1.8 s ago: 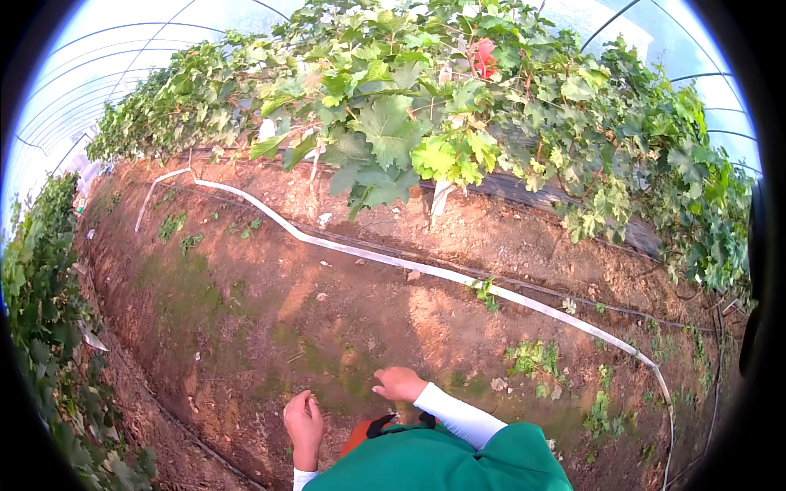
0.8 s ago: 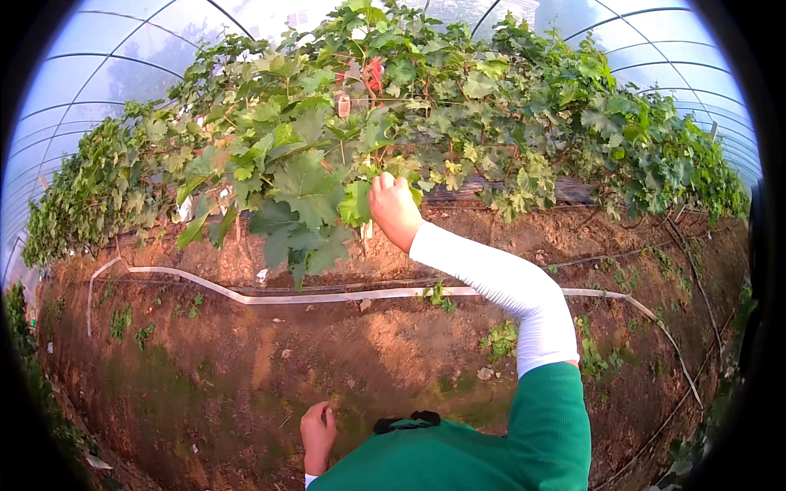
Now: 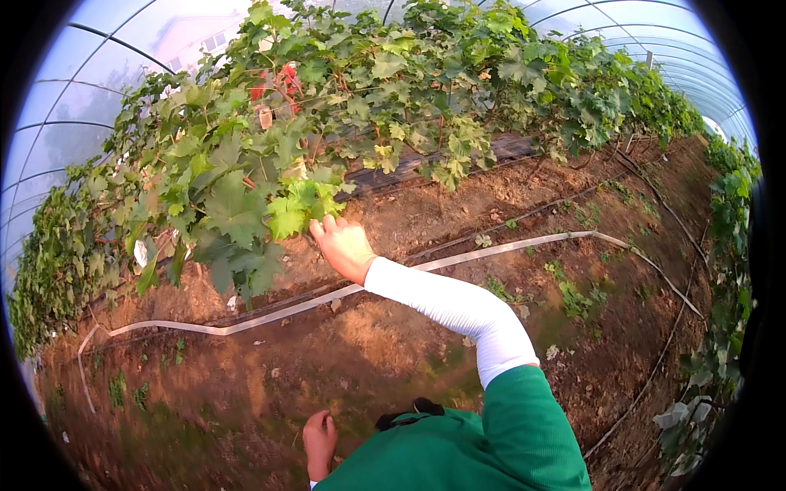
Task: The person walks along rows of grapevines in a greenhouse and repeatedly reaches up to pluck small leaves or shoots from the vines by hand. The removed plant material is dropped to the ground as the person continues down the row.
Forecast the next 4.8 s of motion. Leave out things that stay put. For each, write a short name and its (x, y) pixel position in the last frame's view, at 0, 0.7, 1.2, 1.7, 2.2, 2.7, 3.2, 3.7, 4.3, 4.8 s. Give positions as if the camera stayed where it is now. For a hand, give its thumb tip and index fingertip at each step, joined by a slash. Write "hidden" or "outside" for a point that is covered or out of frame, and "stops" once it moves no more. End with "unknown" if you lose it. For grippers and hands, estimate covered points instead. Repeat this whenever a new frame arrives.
small bronze-green shoot tip: (154, 196) (154, 196) (154, 196) (154, 196) (172, 186) (170, 237) (179, 249) (199, 247) (209, 240) (223, 235)
left hand: (330, 418)/(328, 413) (338, 430)/(335, 425) (327, 463)/(322, 458) (296, 470)/(292, 467) (244, 454)/(240, 451) (246, 440)/(243, 438) (237, 427)/(234, 423) (241, 428)/(239, 424) (230, 432)/(229, 427) (227, 426)/(225, 422)
right hand: (329, 245)/(326, 234) (385, 386)/(383, 379) (349, 408)/(343, 400) (187, 247)/(174, 254) (190, 178)/(179, 180) (189, 224)/(184, 225) (201, 230)/(197, 240) (218, 231)/(208, 234) (227, 227)/(219, 226) (244, 224)/(232, 225)

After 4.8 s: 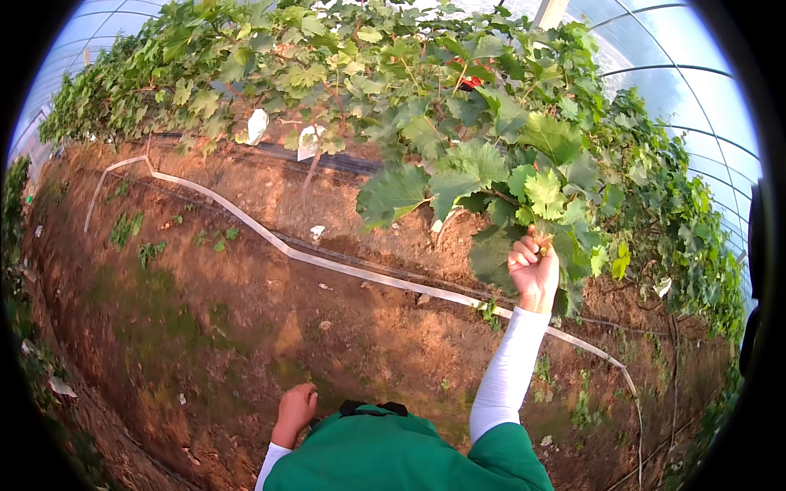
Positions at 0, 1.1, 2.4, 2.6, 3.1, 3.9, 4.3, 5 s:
small bronze-green shoot tip: (540, 239) (529, 224) hidden hidden hidden hidden hidden hidden
left hand: (315, 395)/(313, 389) (299, 404)/(295, 400) (182, 435)/(181, 434) (162, 432)/(159, 430) (164, 458)/(162, 456) (167, 480)/(164, 477) (173, 483)/(172, 481) (182, 485)/(181, 483)
right hand: (541, 236)/(533, 228) (502, 220)/(488, 206) (167, 357)/(165, 352) (138, 361)/(133, 357) unknown

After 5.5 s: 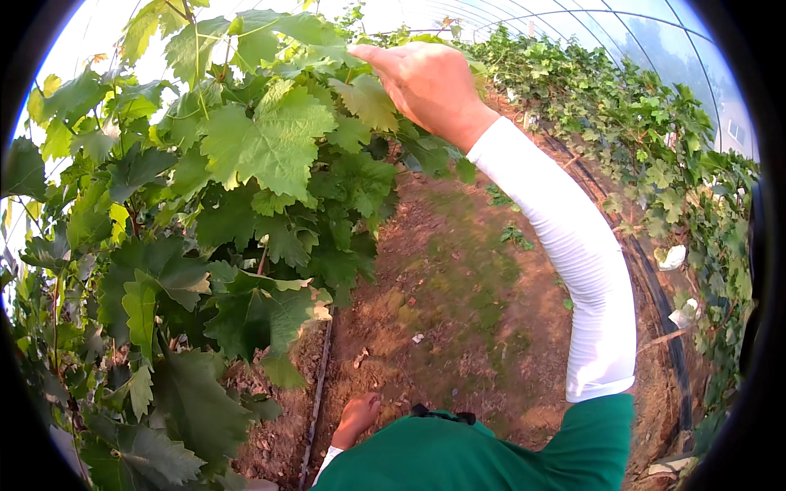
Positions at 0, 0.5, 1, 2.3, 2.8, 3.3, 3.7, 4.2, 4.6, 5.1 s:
thin green vine sprig: hidden hidden hidden (419, 92) (407, 122) (415, 132) hidden hidden hidden hidden
small reddish shoot tip: (450, 25) (450, 25) (450, 25) (450, 25) (450, 25) (450, 25) (450, 25) (450, 25) (450, 25) (430, 30)
left hand: (378, 402)/(375, 396) (389, 401)/(387, 395) (387, 402)/(382, 396) (405, 398)/(399, 393) (404, 395)/(399, 388) (399, 394)/(394, 388) (396, 395)/(392, 389) (394, 398)/(390, 394) (393, 403)/(388, 400) (395, 403)/(389, 401)
right hand: (378, 69)/(365, 60) (457, 154)/(455, 154) (462, 132)/(456, 131) (426, 131)/(417, 126) (422, 131)/(416, 128) (425, 139)/(420, 134) (428, 132)/(431, 127) (459, 109)/(464, 91) (448, 30)/(451, 17) (417, 40)/(406, 38)

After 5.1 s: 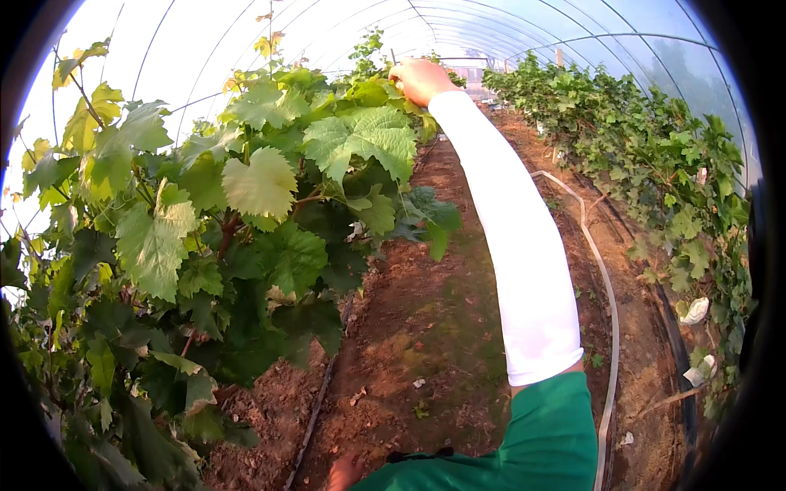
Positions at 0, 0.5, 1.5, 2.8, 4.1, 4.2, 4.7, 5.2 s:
small reddish shoot tip: (397, 74) (444, 131) hidden hidden hidden hidden hidden hidden
left hand: (363, 457)/(359, 454) (368, 444)/(366, 439) (400, 428)/(402, 425) (418, 433)/(420, 426) (351, 429)/(347, 420) (341, 432)/(331, 419) (262, 453)/(237, 436) (242, 476)/(207, 459)
right hand: (402, 81)/(391, 80) (450, 149)/(444, 139) (528, 211)/(535, 207) (583, 241)/(581, 230) (408, 402)/(402, 405) (399, 407)/(394, 409) (382, 418)/(378, 420) (381, 424)/(377, 427)

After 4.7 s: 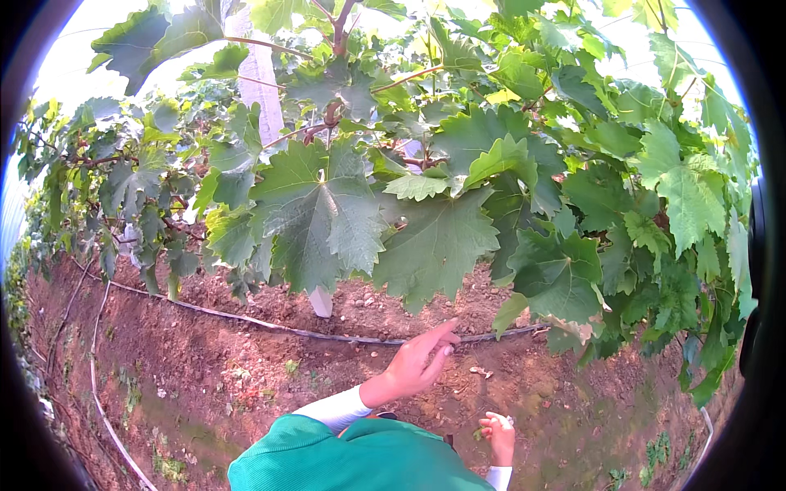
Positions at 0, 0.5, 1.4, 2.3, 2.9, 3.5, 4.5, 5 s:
left hand: (446, 351)/(453, 321) (439, 364)/(451, 331) (497, 383)/(519, 384) (470, 363)/(486, 359) (470, 378)/(486, 373) (487, 398)/(503, 392) (494, 427)/(501, 434) (486, 467)/(490, 473)
right hand: (494, 419)/(488, 415) (487, 420)/(480, 416) (506, 437)/(501, 433) (660, 5)/outside unknown

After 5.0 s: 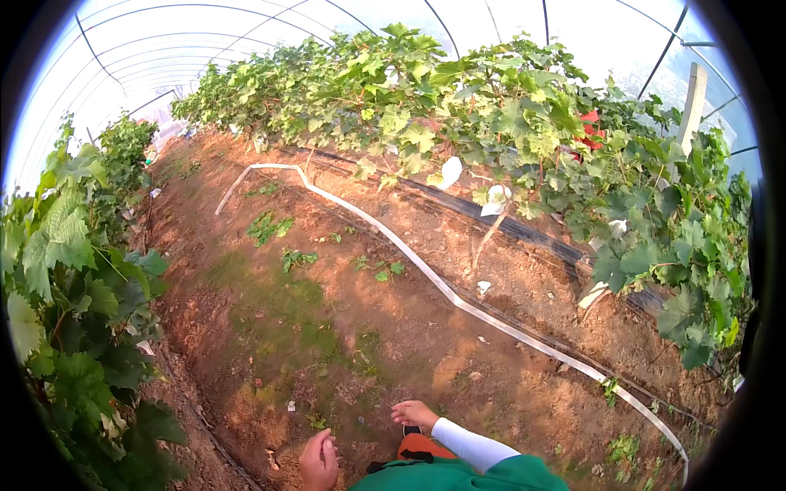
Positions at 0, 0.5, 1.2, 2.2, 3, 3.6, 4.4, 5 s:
small pale green vine leaf: hidden hidden hidden (351, 63) (351, 63) (352, 61) (339, 75) hidden
left hand: (325, 442)/(328, 432) (363, 354)/(362, 345) (418, 286)/(411, 272) (377, 204)/(371, 197) (360, 118)/(358, 109) (353, 83)/(356, 73) (335, 83)/(335, 81) (378, 83)/(383, 76)
right hand: (395, 407)/(391, 411) (412, 362)/(407, 367) (462, 342)/(456, 345) (422, 250)/(418, 254) (411, 212)/(408, 215) (402, 209)/(400, 211) (394, 211)/(391, 215) (397, 212)/(394, 215)

